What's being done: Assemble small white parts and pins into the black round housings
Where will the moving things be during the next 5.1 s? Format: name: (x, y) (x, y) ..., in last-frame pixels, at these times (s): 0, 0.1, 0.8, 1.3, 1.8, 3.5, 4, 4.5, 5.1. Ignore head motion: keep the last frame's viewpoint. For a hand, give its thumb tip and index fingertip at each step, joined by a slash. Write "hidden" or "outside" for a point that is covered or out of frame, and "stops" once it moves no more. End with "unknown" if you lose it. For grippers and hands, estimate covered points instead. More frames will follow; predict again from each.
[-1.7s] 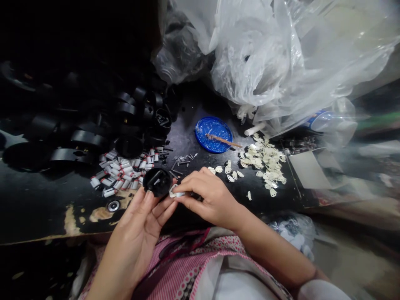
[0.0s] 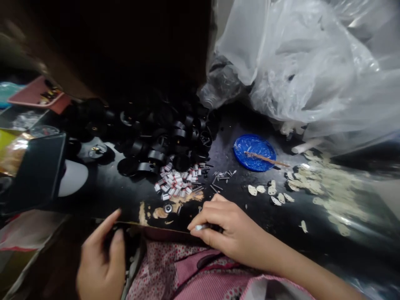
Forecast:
black round housing: (146, 169) (146, 169) (185, 211) (162, 192) (177, 203) hidden hidden (189, 196) (209, 199)
small black-handled screwdriver: (208, 227) (207, 230) (206, 209) (185, 181) (209, 199) (281, 162) (264, 155) (280, 162) (255, 188)
small white cylinder with red end: hidden hidden hidden hidden hidden hidden hidden (256, 162) (226, 189)
left hand: (124, 233)/(112, 212) (145, 201)/(134, 178) (182, 219)/(183, 204) (161, 192)/(161, 183) (177, 202)/(179, 198) unknown
right hand: (194, 231)/(191, 233) (193, 233)/(190, 235) (192, 215)/(185, 208) (186, 183)/(188, 183) (194, 202)/(194, 201) (266, 163)/(271, 165) (257, 156)/(261, 158) (262, 162)/(266, 166) (232, 190)/(235, 191)

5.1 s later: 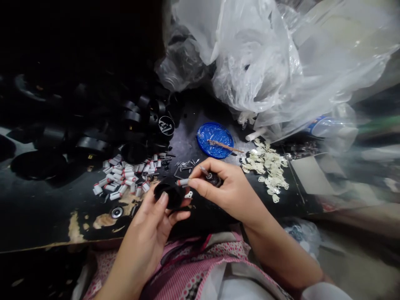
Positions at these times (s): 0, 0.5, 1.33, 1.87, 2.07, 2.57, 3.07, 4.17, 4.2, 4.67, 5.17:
black round housing: (169, 194) (169, 204) (152, 231) (138, 202) (133, 193) (147, 200) (151, 210) (144, 207) (145, 207) (134, 213) hidden
small black-handled screwdriver: (211, 177) (209, 190) (186, 205) (154, 176) (176, 184) (186, 195) (188, 200) (185, 205) (186, 205) (187, 193) (193, 160)
small white cylinder with red end: (182, 182) (187, 195) hidden hidden hidden hidden hidden hidden hidden hidden hidden
left hand: (166, 193)/(168, 183) (165, 201)/(166, 190) (153, 223)/(158, 214) unknown
right hand: (188, 182)/(192, 182) (187, 207)/(182, 195) (163, 233)/(169, 227) (149, 180)/(155, 179) (153, 190)/(156, 188) (163, 196)/(160, 193) (163, 209)/(168, 209) (172, 218)/(162, 205) (173, 217)/(164, 205) (185, 196)/(181, 198) (194, 161)/(194, 163)

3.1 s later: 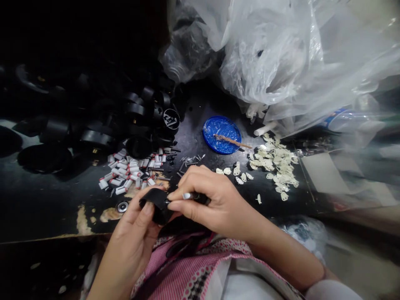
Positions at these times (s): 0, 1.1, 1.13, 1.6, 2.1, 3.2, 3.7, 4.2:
black round housing: (156, 206) (149, 203) (151, 202) (139, 208) hidden (175, 187) (180, 189) (172, 188)
small black-handled screwdriver: (196, 197) (192, 202) (193, 201) (193, 190) (198, 155) (200, 193) (191, 200) (203, 194)
left hand: (153, 195)/(156, 187) (145, 197)/(148, 185) (147, 198)/(150, 186) (145, 214)/(145, 200) unknown
right hand: (169, 206)/(174, 206) (178, 215)/(168, 201) (179, 214)/(170, 201) (191, 193)/(187, 194) (200, 157)/(200, 158) (189, 190)/(187, 194) (189, 192)/(187, 198) (199, 195)/(198, 189)

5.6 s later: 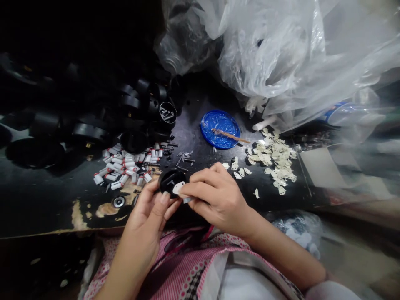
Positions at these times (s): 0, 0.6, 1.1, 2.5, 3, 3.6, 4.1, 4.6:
black round housing: (173, 182) (173, 193) hidden hidden hidden hidden hidden hidden
black round housing: (34, 154) (34, 154) (34, 154) (112, 189) (113, 198) (117, 179) (134, 185) (155, 183)
small black-handled screwdriver: (191, 199) (192, 210) (177, 212) (158, 180) (163, 172) (166, 182) (176, 176) (224, 155)
small white cylinder with red end: hidden hidden hidden hidden hidden hidden (156, 178) (207, 151)
left hand: (167, 191)/(165, 180) (178, 190)/(170, 188) outside (108, 191)/(113, 182) (110, 199)/(111, 186) (116, 180)/(120, 174) (127, 186)/(124, 173) (156, 184)/(154, 169)
right hand: (187, 191)/(180, 193) (183, 203)/(178, 206) (157, 218)/(151, 223) (143, 186)/(140, 178) (156, 175)/(153, 176) (158, 186)/(153, 182) (165, 179)/(158, 179) (208, 152)/(210, 150)

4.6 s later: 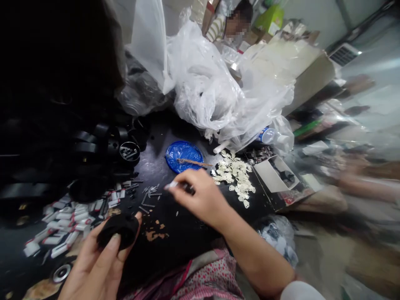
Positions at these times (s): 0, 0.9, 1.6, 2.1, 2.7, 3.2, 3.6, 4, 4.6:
black round housing: (118, 232) (124, 231) (133, 234) (138, 241) (124, 265) (93, 243) (106, 241) (113, 250) (115, 260)
small black-handled screwdriver: (186, 187) (196, 169) (173, 211) (176, 224) (161, 230) (144, 209) (144, 226) (147, 228) (152, 238)
small white cylinder with red end: (169, 187) (182, 171) (144, 223) (149, 230) hidden hidden hidden hidden hidden
left hand: (117, 235)/(116, 216) (119, 232)/(118, 215) (123, 238)/(126, 220) (129, 246)/(131, 231) (115, 263)/(120, 247) (88, 246)/(94, 229) (102, 241)/(104, 229) (101, 252)/(108, 236) (108, 250)/(117, 236)
right hand: (170, 187)/(173, 185) (184, 169)/(187, 171) (147, 220)/(152, 218) (152, 232)/(157, 231) (133, 246)/(137, 252) (124, 219)/(130, 218) (128, 235)/(128, 231) (119, 241)/(124, 236) (120, 260)/(124, 254)

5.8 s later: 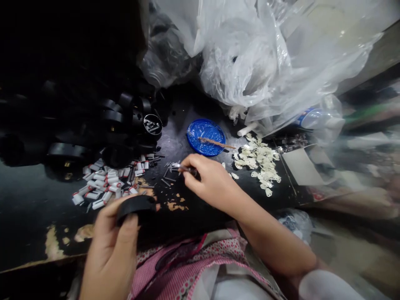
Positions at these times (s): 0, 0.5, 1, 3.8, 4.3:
small black-handled screwdriver: (191, 171) (176, 166) (173, 166) (222, 174) (192, 199)
right hand: (182, 177)/(178, 176) (178, 167)/(178, 168) (175, 167)/(176, 167) (219, 174)/(216, 170) (179, 206)/(182, 201)

